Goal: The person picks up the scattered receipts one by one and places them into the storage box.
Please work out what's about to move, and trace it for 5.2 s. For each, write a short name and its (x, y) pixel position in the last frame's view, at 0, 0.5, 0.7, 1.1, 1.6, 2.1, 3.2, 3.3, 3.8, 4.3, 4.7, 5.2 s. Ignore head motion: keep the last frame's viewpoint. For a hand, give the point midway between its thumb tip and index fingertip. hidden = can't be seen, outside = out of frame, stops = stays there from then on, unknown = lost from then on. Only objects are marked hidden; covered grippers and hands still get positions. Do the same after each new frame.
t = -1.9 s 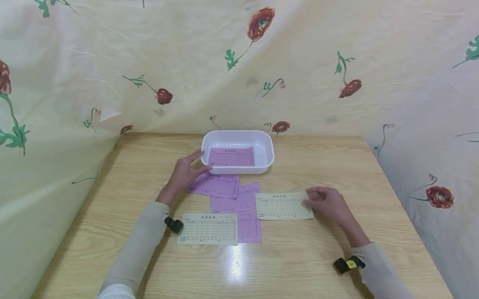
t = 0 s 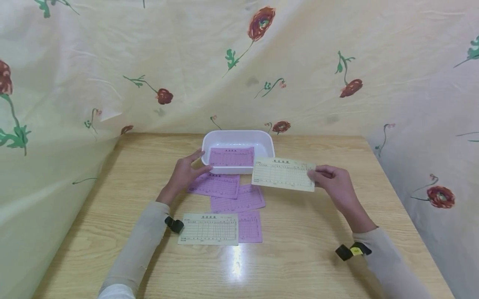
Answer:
pale yellow receipt: (284, 174) (274, 159) (269, 152) (256, 145) (244, 143) (236, 149) (231, 157) stops
right hand: (318, 171) (307, 155) (301, 149) (288, 141) (273, 138) (263, 143) (267, 138) (267, 139) (264, 167) (258, 201) (251, 212) (245, 215)

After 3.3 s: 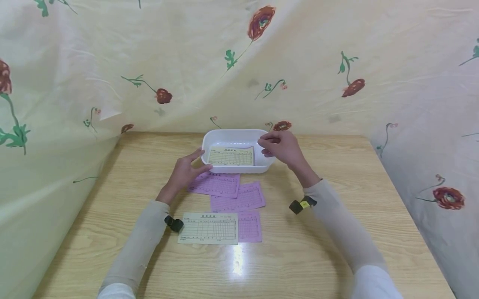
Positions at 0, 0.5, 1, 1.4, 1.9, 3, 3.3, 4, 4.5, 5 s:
pale yellow receipt: (209, 228) (209, 228) (209, 228) (209, 228) (209, 228) (211, 227) (213, 225) (221, 215) (228, 192) (235, 162)
right hand: (267, 141) (264, 170) (257, 202) (250, 213) (245, 216) (241, 219) (242, 214) (252, 202) (259, 182) (269, 154)

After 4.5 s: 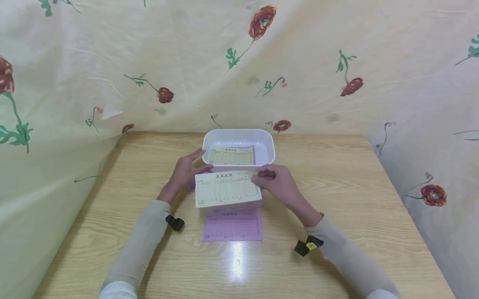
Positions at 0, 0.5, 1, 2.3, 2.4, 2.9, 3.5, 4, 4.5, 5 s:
pale yellow receipt: (228, 189) (236, 159) (238, 142) (231, 155) stops
right hand: (260, 178) (270, 151) (269, 136) (259, 143) (260, 142) (266, 139) (268, 169) (270, 197) (269, 208) (266, 213)

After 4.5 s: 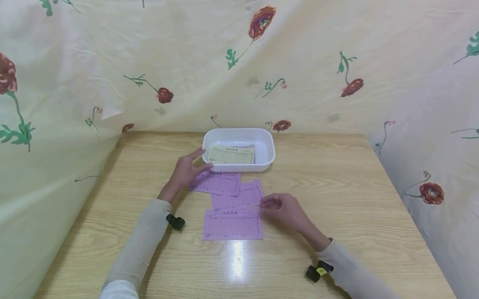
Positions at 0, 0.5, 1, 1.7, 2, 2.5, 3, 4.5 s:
purple receipt: (234, 224) (234, 224) (233, 225) (232, 230) (235, 225) (240, 208) (248, 178) (238, 148)
right hand: (268, 208) (265, 213) (263, 215) (262, 220) (264, 215) (272, 197) (281, 170) (266, 140)

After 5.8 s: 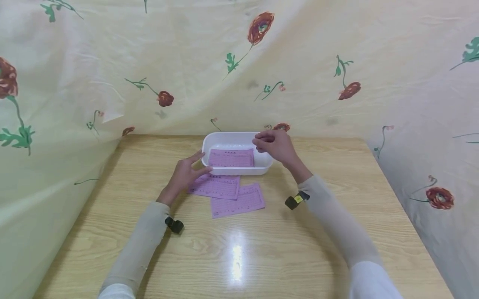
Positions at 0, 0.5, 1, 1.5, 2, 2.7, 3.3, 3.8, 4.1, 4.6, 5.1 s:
purple receipt: (215, 187) (215, 187) (215, 187) (215, 187) (213, 187) (212, 187) (214, 191) (216, 192) (221, 191) (228, 186) (234, 167)
right hand: (261, 140) (257, 163) (251, 180) (248, 183) (245, 184) (242, 183) (245, 183) (247, 183) (253, 181) (262, 174) (269, 158)

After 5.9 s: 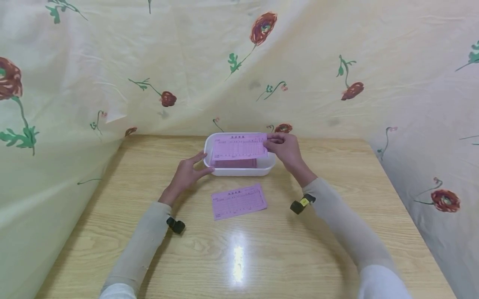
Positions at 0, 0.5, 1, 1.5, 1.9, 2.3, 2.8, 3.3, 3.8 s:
purple receipt: (240, 147) (237, 146) (234, 153) (233, 158) stops
right hand: (273, 140) (267, 140) (262, 144) (263, 142) (265, 136) (271, 149) (270, 172) (269, 185) (269, 188)

